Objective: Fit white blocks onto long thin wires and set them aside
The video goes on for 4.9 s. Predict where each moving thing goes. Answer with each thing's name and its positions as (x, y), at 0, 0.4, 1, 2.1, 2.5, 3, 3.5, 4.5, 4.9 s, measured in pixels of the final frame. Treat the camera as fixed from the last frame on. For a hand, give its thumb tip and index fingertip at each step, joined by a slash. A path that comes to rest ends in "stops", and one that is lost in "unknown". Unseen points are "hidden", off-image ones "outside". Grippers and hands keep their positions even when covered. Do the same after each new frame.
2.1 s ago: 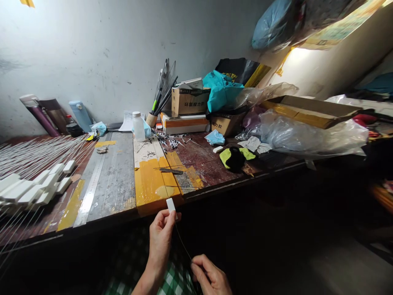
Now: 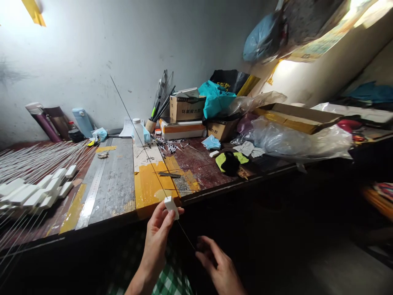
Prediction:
white block on a long thin wire: (171, 208) (202, 226) (176, 243) (141, 232) (135, 235) (129, 242) (132, 237) (72, 246) (76, 243)
left hand: (174, 210)/(174, 201) (197, 231)/(205, 224) (174, 253)/(179, 238) (138, 238)/(146, 226) (134, 236)/(144, 227) (128, 240)/(141, 237) (130, 245)/(132, 231) unknown
right hand: (200, 249)/(198, 242) (250, 205)/(234, 186) (206, 217)/(199, 214) (185, 188)/(180, 188) (187, 185)/(181, 188) (159, 226)/(152, 230) (148, 257)/(153, 259) (128, 211)/(120, 212) (98, 215)/(92, 216)

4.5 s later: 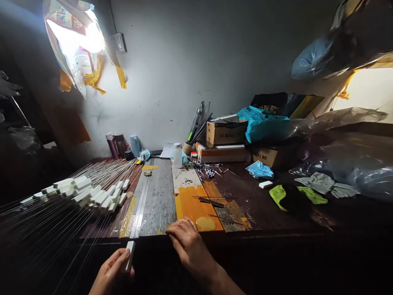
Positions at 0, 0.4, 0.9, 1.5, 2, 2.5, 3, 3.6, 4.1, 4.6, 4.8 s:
white block on a long thin wire: (129, 255) (128, 254) (126, 257) (127, 253) (132, 265) (131, 272) (123, 266) (128, 256) (128, 255) (134, 257) (159, 274)
right hand: (172, 235)/(165, 234) (145, 231)/(141, 230) (139, 229)/(131, 227) (142, 221)/(139, 214) (145, 224)/(151, 231) (144, 220)/(149, 228) (149, 221)/(148, 226) (141, 226)/(137, 223) (137, 228)/(130, 228) (141, 237)/(137, 237) (169, 247)/(166, 246)

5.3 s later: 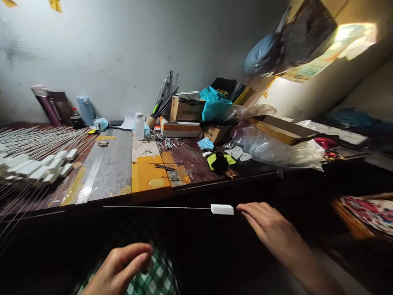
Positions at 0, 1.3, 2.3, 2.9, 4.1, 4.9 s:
white block on a long thin wire: (222, 210) (139, 234) hidden hidden hidden hidden

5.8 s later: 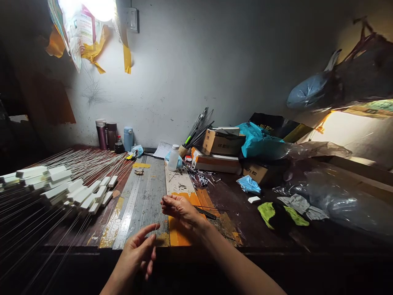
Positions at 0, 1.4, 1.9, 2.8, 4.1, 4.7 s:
white block on a long thin wire: hidden hidden (147, 249) (166, 273) (168, 277) (167, 278)
flat dark blade: (206, 213) hidden (202, 210) (188, 240) (181, 253) (177, 259)
right hand: (165, 198)/(163, 202) (193, 210)/(190, 212) (206, 211)/(207, 209) (199, 245)/(196, 245) (197, 267)/(194, 266) (193, 274)/(188, 271)

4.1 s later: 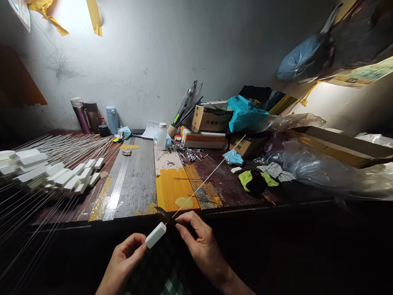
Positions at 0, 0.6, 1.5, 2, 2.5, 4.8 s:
white block on a long thin wire: (156, 235) (156, 236) (153, 239) (145, 228) (140, 238) hidden
flat dark blade: (166, 216) (162, 220) (156, 224) (196, 186) stops
left hand: (151, 242)/(149, 249) (150, 242)/(148, 250) (150, 248)/(152, 233) (144, 232)/(148, 222) (137, 227)/(147, 231) unknown
right hand: (180, 224)/(177, 224) (176, 229)/(172, 228) (170, 233)/(166, 233) (206, 191)/(202, 189) (206, 197)/(202, 198) unknown

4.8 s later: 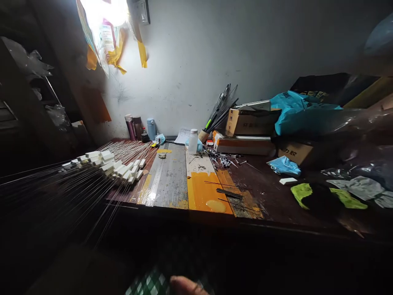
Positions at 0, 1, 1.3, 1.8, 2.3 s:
white block on a long thin wire: hidden (144, 227) (147, 216) (148, 215) (160, 229)

